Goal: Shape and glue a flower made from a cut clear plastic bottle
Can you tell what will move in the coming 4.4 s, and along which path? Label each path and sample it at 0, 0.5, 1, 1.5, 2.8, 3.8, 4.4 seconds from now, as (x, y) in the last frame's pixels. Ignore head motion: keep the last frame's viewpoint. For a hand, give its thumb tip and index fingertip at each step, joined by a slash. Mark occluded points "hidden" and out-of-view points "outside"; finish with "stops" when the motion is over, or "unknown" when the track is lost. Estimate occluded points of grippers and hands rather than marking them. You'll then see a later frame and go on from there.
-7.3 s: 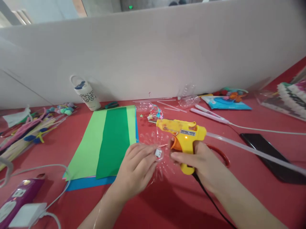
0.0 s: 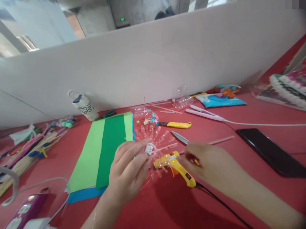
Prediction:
clear plastic bottle flower with white center: (150, 149) (164, 132) stops
left hand: (147, 159)/(151, 159) (156, 141)/(167, 140) (155, 141)/(164, 140) (156, 142)/(164, 141) (155, 143)/(163, 141) stops
right hand: (180, 155)/(190, 163) (168, 136)/(165, 126) (170, 134)/(165, 124) (171, 132)/(166, 127) (169, 135)/(167, 113) stops

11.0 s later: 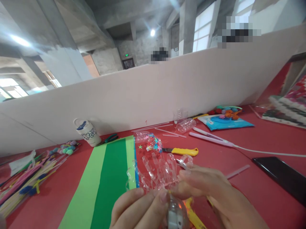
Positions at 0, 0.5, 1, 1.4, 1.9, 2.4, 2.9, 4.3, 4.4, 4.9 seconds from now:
clear plastic bottle flower with white center: hidden hidden (168, 188) (168, 187) (167, 181) (166, 180) (168, 186) (158, 179) stops

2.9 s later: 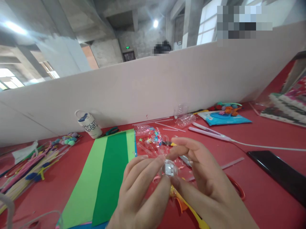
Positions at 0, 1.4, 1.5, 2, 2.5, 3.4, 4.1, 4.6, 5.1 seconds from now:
clear plastic bottle flower with white center: (169, 169) (160, 163) (160, 162) (158, 162) (160, 162) (153, 165) (140, 180) (134, 184) (140, 200)
pink pencil with orange spots: hidden (166, 173) (166, 173) (166, 173) (166, 173) (166, 173) (166, 173) (166, 173) (174, 178)
left hand: (160, 180)/(169, 181) (159, 170)/(158, 166) (159, 170)/(158, 166) (157, 170)/(157, 166) (158, 173)/(160, 168) (149, 174)/(154, 177) (138, 192)/(142, 194) (133, 191)/(135, 191) (137, 210)/(139, 216)
right hand: (174, 168)/(174, 143) (176, 170)/(170, 144) (176, 169)/(169, 147) (171, 168)/(168, 148) (171, 166)/(168, 147) (187, 152)/(188, 168) (183, 176)/(192, 192) (172, 192)/(167, 194) unknown

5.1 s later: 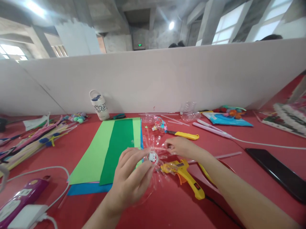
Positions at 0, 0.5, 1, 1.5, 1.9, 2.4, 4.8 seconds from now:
clear plastic bottle flower with white center: (153, 158) (153, 162) (154, 163) (172, 152) (169, 156) (166, 154) (169, 154)
pink pencil with orange spots: (181, 151) (213, 140) (197, 153) (227, 122) (214, 139) (211, 153) (214, 151)
left hand: (149, 166)/(153, 166) (147, 170)/(152, 170) (147, 170)/(151, 174) (164, 162)/(173, 162) (161, 164)/(167, 165) (158, 161)/(163, 163) (164, 164)/(169, 164)

